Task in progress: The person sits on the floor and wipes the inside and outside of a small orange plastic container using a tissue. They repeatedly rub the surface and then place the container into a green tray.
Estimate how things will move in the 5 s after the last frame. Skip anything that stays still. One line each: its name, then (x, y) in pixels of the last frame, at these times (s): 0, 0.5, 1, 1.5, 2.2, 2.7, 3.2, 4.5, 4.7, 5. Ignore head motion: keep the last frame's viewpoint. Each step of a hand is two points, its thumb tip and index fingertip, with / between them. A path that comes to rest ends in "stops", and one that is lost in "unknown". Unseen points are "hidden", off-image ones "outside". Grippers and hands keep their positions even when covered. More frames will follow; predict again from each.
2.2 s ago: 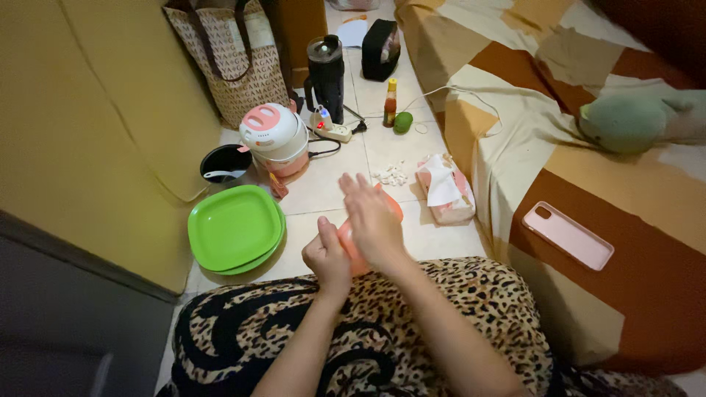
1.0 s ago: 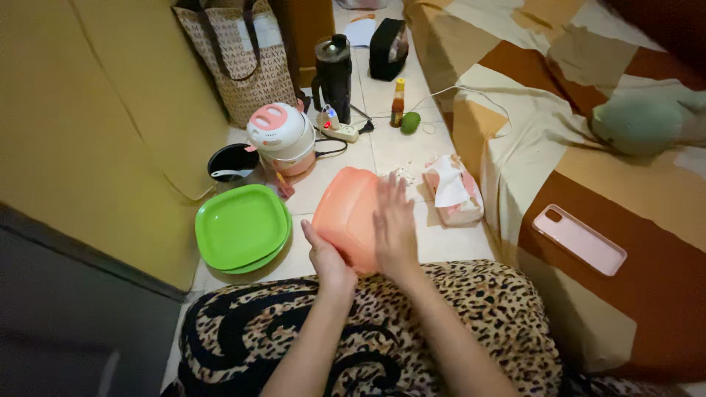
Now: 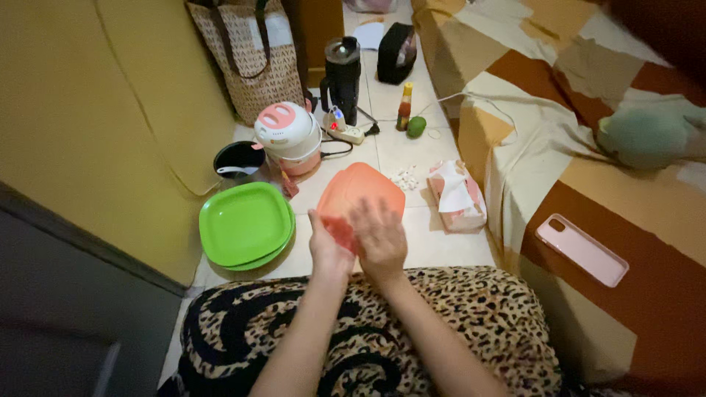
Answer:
orange plastic container: (361, 203) (370, 222) (373, 228) (353, 222) (366, 220) (373, 210) (366, 237) (388, 246) (382, 246) (371, 245)
left hand: (311, 214)/(333, 204) (314, 223)/(344, 208) (318, 210)/(336, 218) (306, 219)/(327, 213) (314, 224)/(335, 227) (327, 228)/(346, 249) (308, 227)/(327, 236) (338, 242)/(382, 242) (328, 237)/(374, 237) (324, 240)/(362, 234)
right hand: (355, 227)/(354, 209) (423, 182)/(409, 163) (402, 177)/(393, 161) (365, 220)/(359, 186) (351, 249)/(350, 216) (344, 230)/(345, 194) (390, 178)/(374, 192) (374, 238)/(367, 217) (366, 264)/(355, 257) (372, 278)/(369, 274)

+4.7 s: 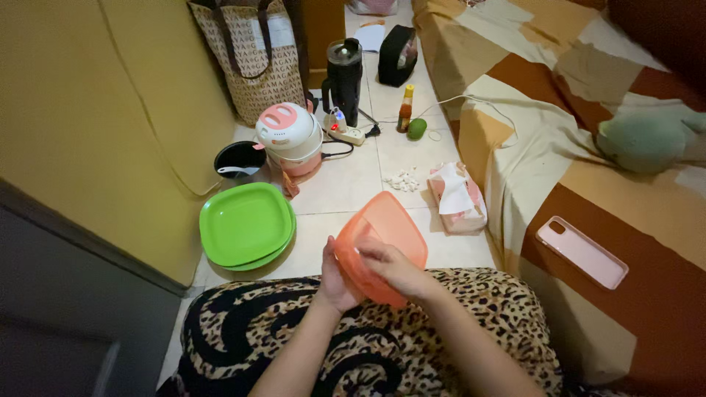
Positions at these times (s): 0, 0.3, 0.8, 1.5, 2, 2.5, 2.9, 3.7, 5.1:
orange plastic container: (382, 246) (371, 245) (392, 251) (369, 239) (383, 264) (366, 245) (363, 239) (378, 252) (370, 245)
crumpled white tissue: hidden hidden hidden (360, 281) (366, 260) (371, 238) (356, 272) (398, 216) (371, 270)
left hand: (329, 236)/(374, 237) (324, 240)/(362, 234) (352, 251)/(382, 244) (323, 234)/(374, 218) (347, 245)/(381, 227) (328, 239)/(361, 223) (324, 241)/(349, 195) (360, 257)/(366, 211) (329, 244)/(364, 228)
right hand: (366, 265)/(355, 257) (372, 279)/(369, 274) (368, 255)/(362, 249) (365, 284)/(364, 277) (385, 231)/(380, 227) (381, 246)/(374, 231) (362, 280)/(363, 270) (392, 226)/(394, 217) (378, 279)/(371, 269)

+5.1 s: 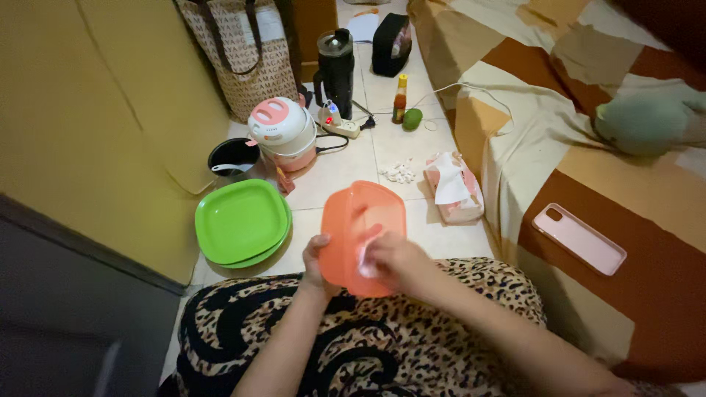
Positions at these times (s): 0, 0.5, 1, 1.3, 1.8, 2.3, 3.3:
orange plastic container: (363, 237) (369, 216) (265, 189) (227, 206) (228, 212) (238, 216) (242, 219)
crumpled white tissue: (366, 262) hidden hidden hidden hidden hidden (403, 211)
left hand: (324, 237)/(360, 220) (324, 213)/(347, 199) (243, 207)/(234, 200) (221, 228)/(217, 221) (225, 231)/(216, 223) (226, 232)/(214, 242) (294, 180)/(307, 173)
right hand: (375, 271)/(367, 261) (351, 254)/(352, 249) (287, 230)/(272, 230) (259, 238)/(253, 238) (258, 240)/(253, 241) (253, 251)/(238, 249) (413, 177)/(413, 174)

